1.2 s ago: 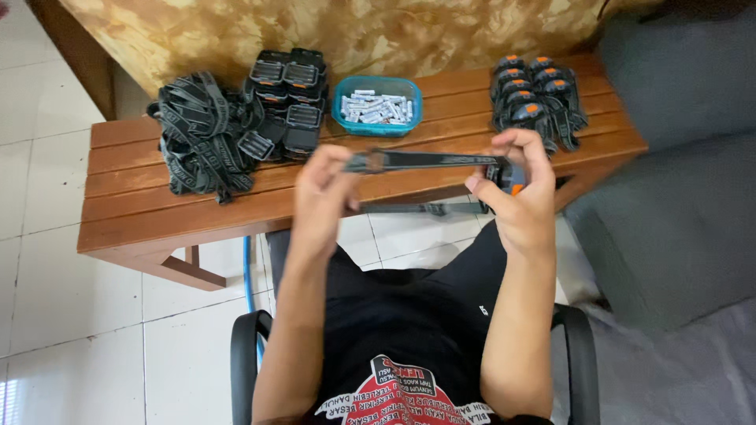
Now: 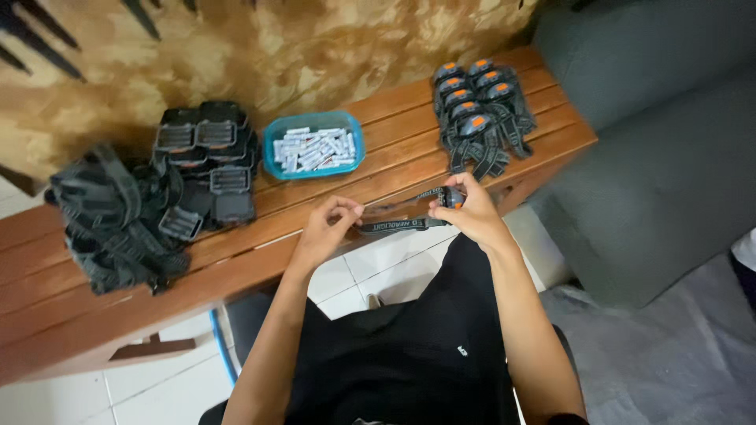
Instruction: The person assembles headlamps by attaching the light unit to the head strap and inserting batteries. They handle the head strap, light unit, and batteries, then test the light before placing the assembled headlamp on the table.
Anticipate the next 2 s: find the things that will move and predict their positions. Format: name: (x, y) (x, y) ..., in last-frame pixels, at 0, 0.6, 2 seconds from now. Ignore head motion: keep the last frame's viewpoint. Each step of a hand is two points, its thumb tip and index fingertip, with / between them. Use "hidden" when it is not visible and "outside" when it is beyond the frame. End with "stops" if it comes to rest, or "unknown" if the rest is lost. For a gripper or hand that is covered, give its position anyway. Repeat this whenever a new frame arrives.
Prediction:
black headlamp with orange button and gray strap: (451, 198) (544, 158) (526, 131)
left hand: (363, 211)/(361, 207) (406, 188)/(399, 190) (502, 117)/(499, 99)
right hand: (431, 221)/(444, 193) (527, 169)/(543, 144) (519, 142)/(515, 127)

